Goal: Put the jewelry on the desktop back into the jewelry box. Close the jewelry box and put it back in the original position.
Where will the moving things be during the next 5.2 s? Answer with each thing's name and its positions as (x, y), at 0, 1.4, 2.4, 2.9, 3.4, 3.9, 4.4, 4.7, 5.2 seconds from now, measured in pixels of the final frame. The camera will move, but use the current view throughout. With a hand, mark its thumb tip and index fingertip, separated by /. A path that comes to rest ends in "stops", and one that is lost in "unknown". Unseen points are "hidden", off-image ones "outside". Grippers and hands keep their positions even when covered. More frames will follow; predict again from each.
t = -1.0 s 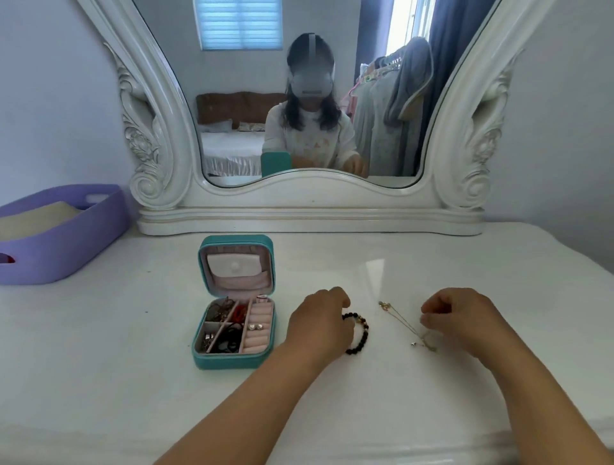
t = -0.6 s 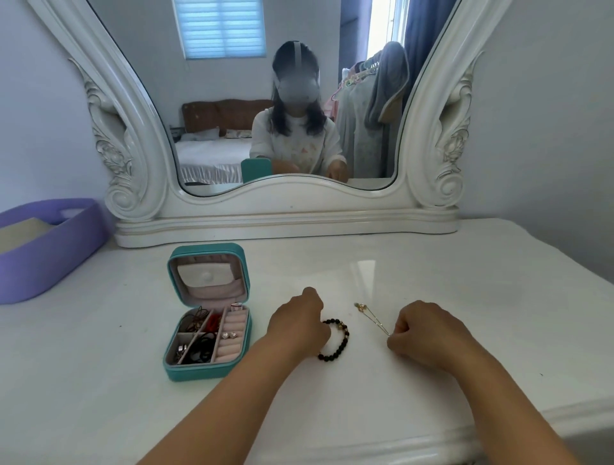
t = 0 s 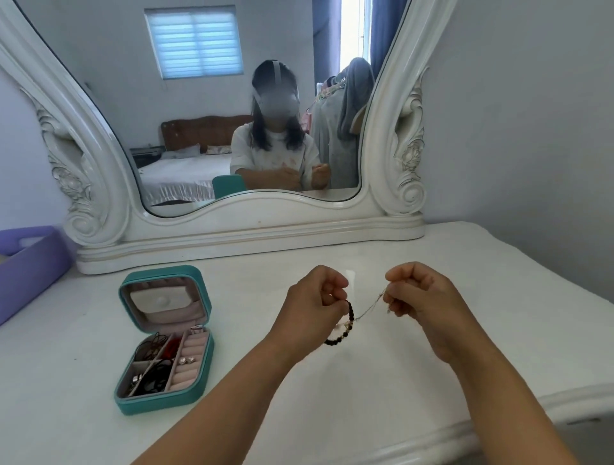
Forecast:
black beaded bracelet: (340, 324) (519, 311) (501, 308) (501, 308) hidden hidden hidden hidden hidden
thin gold chain: (371, 307) (561, 313) hidden hidden hidden hidden hidden hidden hidden
teal jewelry box: (166, 347) (166, 347) (166, 347) (166, 347) (166, 347) (166, 359) (177, 360) (184, 360) (209, 348)
left hand: (343, 303)/(349, 286) (519, 296)/(520, 279) (479, 254)/(479, 249) (244, 299)/(248, 295) (124, 308)/(108, 287) (103, 308)/(130, 295) (137, 367)/(144, 317) (161, 410)/(164, 320) (173, 401)/(185, 310)
right hand: (388, 291)/(385, 282) (563, 278)/(558, 271) (500, 249)/(502, 246) (277, 299)/(275, 305) (189, 305)/(196, 295) (149, 306)/(166, 295) (148, 364)/(184, 313) (169, 336)/(187, 311) (232, 309)/(212, 311)

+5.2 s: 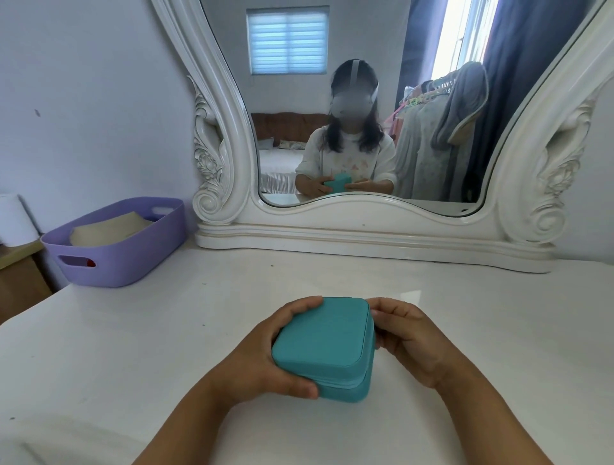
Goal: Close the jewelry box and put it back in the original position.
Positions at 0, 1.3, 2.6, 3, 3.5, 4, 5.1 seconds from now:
teal jewelry box: (326, 346) (316, 348) (283, 308) (307, 338) (310, 356) (289, 343) (199, 261)
left hand: (320, 397)/(326, 307) (309, 334)/(312, 303) (266, 293)/(257, 281) (293, 313)/(295, 300) (289, 309)/(284, 316) (286, 385)/(270, 303) (176, 272)/(182, 246)
right hand: (363, 314)/(346, 312) (355, 313)/(350, 323) (310, 347)/(310, 355) (333, 317)/(347, 314) (316, 337)/(322, 305) (297, 369)/(308, 319) (204, 271)/(206, 245)

